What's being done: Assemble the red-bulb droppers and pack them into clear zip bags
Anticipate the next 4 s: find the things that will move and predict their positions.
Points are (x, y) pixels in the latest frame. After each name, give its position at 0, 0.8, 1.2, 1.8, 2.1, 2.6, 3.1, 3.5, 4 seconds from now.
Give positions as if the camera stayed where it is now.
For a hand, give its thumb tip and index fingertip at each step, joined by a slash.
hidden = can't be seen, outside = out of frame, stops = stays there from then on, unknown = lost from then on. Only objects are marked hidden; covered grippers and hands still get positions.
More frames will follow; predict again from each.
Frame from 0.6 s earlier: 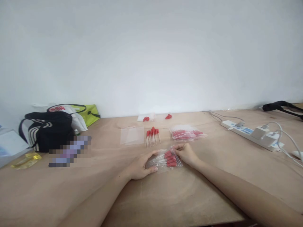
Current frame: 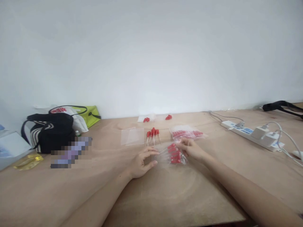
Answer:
clear zip bag of red-bulb droppers: (170, 154) (175, 135) (178, 135) (178, 135) (178, 135) (178, 135) hidden hidden hidden
clear zip bag: (133, 137) (133, 137) (132, 136) (129, 131) (148, 154) (159, 159) (159, 163) (158, 161) (158, 160)
red-bulb dropper: hidden hidden (157, 136) (159, 129) (185, 140) (192, 143) (187, 145) (181, 149) (180, 151)
left hand: (156, 162)/(160, 156) (137, 138)/(128, 137) (135, 138)/(125, 136) (127, 133)/(127, 132) (147, 150)/(147, 139) (150, 156)/(152, 143) (162, 174)/(168, 159) (164, 169)/(167, 157) (162, 167)/(165, 156)
right hand: (175, 143)/(180, 148) (175, 136)/(180, 130) (159, 137)/(158, 138) (159, 133)/(158, 135) (179, 144)/(185, 132) (191, 138)/(194, 134) (189, 139)/(191, 138) (183, 144)/(185, 142) (181, 147)/(185, 145)

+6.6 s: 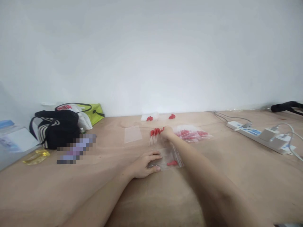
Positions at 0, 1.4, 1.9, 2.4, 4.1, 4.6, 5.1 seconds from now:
red-bulb dropper: (162, 134) (167, 159) (166, 160) (165, 161) hidden hidden hidden
red-bulb dropper: hidden hidden (162, 136) (165, 132) (166, 158) stops
red-bulb dropper: hidden hidden hidden hidden (160, 135) (169, 129) (187, 143)
left hand: (160, 170)/(163, 159) (161, 168)/(164, 152) (160, 170)/(164, 159) stops
right hand: (161, 134)/(161, 133) (174, 155)/(175, 157) (164, 136)/(164, 136) (164, 131)/(165, 127) (160, 135)/(160, 133) (168, 134)/(169, 124) (186, 141)/(191, 137)

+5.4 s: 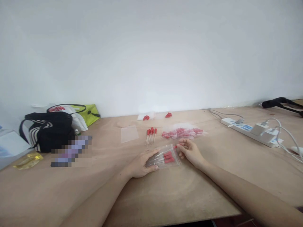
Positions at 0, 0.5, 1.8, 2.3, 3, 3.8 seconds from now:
red-bulb dropper: (171, 149) (163, 154) hidden hidden hidden hidden
red-bulb dropper: (155, 135) (155, 135) (157, 134) (187, 143) (183, 142) (184, 144)
left hand: (157, 168)/(160, 151) (157, 168)/(160, 150) (157, 171)/(163, 160) (158, 168)/(164, 159) unknown
right hand: (177, 145)/(180, 144) (169, 147)/(172, 145) (157, 133)/(158, 124) (186, 141)/(187, 133) (183, 140)/(187, 134) (183, 141)/(190, 138)

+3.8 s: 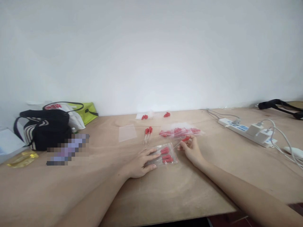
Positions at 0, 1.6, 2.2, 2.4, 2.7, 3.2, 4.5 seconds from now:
clear zip bag: (160, 155) (163, 157) (173, 130) stops
clear zip bag: (127, 132) (127, 132) (127, 132) (127, 132) (127, 134) (131, 150) (148, 159)
red-bulb dropper: (181, 143) (162, 153) hidden hidden hidden hidden hidden
left hand: (155, 166)/(161, 155) (156, 169)/(162, 157) (133, 141)/(131, 134) (133, 141)/(130, 135) (133, 142)/(131, 138) (126, 163)/(129, 158) (150, 163)/(154, 158)
right hand: (181, 140)/(187, 138) (167, 150)/(172, 152) (180, 123)/(183, 126) (175, 125)/(178, 126) (178, 129)/(182, 124) (149, 134)/(151, 132) (159, 138)/(158, 139)

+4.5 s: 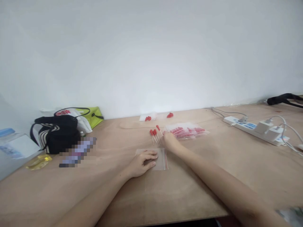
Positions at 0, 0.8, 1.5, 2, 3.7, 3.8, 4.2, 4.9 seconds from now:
clear zip bag: (153, 160) (158, 156) (159, 156) (160, 155) (164, 157) stops
red-bulb dropper: (160, 132) (183, 140) (178, 146) (168, 154) (165, 160) stops
red-bulb dropper: hidden (157, 136) (157, 136) (157, 136) hidden (160, 130) (189, 140) (168, 154)
left hand: (155, 163)/(159, 158) (157, 165)/(159, 155) (158, 165)/(159, 151) (158, 164)/(160, 152) (154, 167)/(158, 161) (154, 167)/(158, 161) (153, 167)/(158, 160) (154, 166)/(158, 153)
right hand: (163, 139)/(162, 140) (181, 138)/(181, 143) (179, 141)/(180, 143) (172, 156)/(174, 152) unknown

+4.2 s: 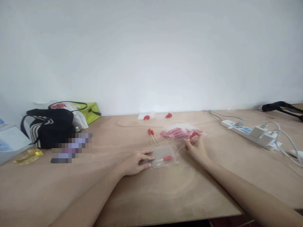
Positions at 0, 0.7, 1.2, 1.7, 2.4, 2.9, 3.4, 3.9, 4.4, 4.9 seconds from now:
red-bulb dropper: (188, 141) (166, 154) (164, 156) (163, 157) (163, 157) hidden hidden hidden hidden hidden
red-bulb dropper: (154, 136) (154, 136) (154, 136) (165, 138) (184, 142) (169, 151) (163, 154) hidden hidden hidden
red-bulb dropper: hidden hidden hidden hidden (152, 136) (152, 136) (152, 136) (151, 135) (183, 133) (185, 141)
left hand: (150, 166)/(155, 159) (152, 165)/(156, 152) (151, 167)/(156, 159) (151, 167)/(156, 159) (152, 166)/(157, 158) (151, 166)/(155, 150) (152, 166)/(156, 152) (151, 167)/(157, 158) stops
right hand: (185, 140)/(193, 132) (171, 152)/(171, 153) (164, 137)/(163, 138) unknown

